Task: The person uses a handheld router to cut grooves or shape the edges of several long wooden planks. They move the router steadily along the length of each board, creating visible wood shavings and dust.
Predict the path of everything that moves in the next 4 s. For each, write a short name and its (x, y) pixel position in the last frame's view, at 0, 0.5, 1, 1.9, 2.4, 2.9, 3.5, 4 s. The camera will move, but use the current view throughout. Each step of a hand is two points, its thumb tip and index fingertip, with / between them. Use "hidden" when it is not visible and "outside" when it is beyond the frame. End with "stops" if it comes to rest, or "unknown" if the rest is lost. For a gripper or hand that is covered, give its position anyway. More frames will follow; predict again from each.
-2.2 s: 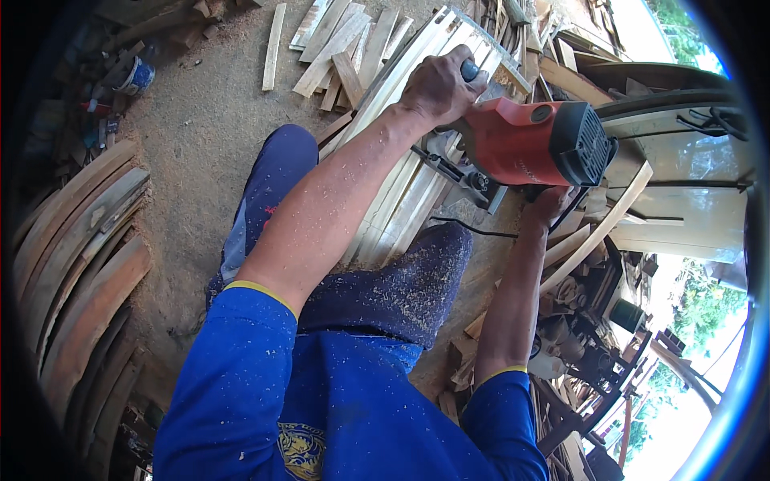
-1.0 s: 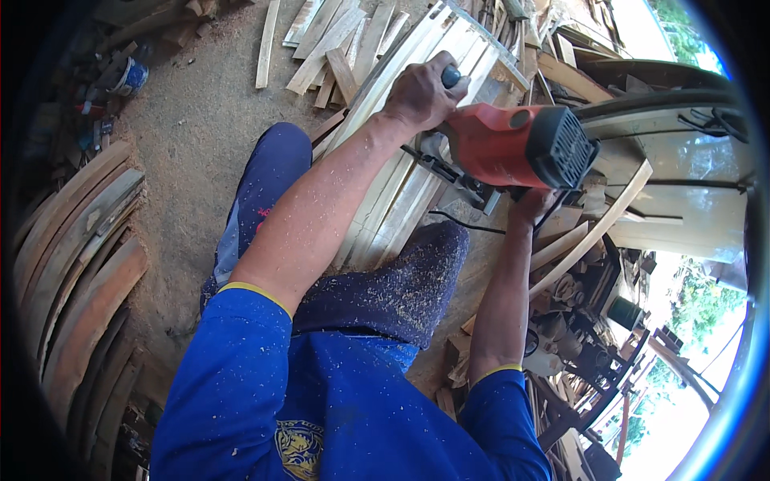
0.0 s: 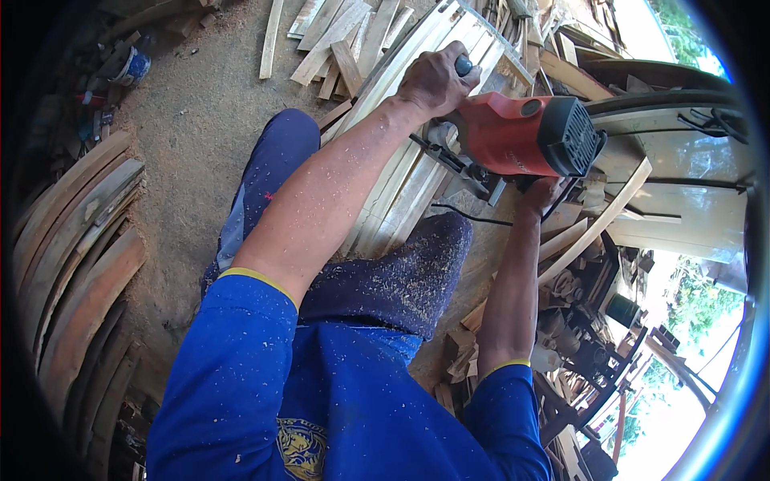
red and black handheld router: (504, 138) (519, 141) (508, 139) (516, 125) (520, 113) (515, 108) (511, 108) (558, 187)
left hand: (485, 71)/(465, 61) (496, 69)/(474, 59) (485, 72)/(465, 60) (494, 62)/(478, 53) (495, 52)/(479, 40) (494, 50)/(482, 37) (490, 46)/(477, 35) (538, 67)/(525, 42)
right hand: (566, 162)/(566, 152) (581, 166)/(576, 153) (565, 167)/(568, 155) (571, 152)/(570, 141) (574, 140)/(575, 132) (572, 140)/(567, 131) (546, 135)/(555, 137) (551, 224)/(550, 219)

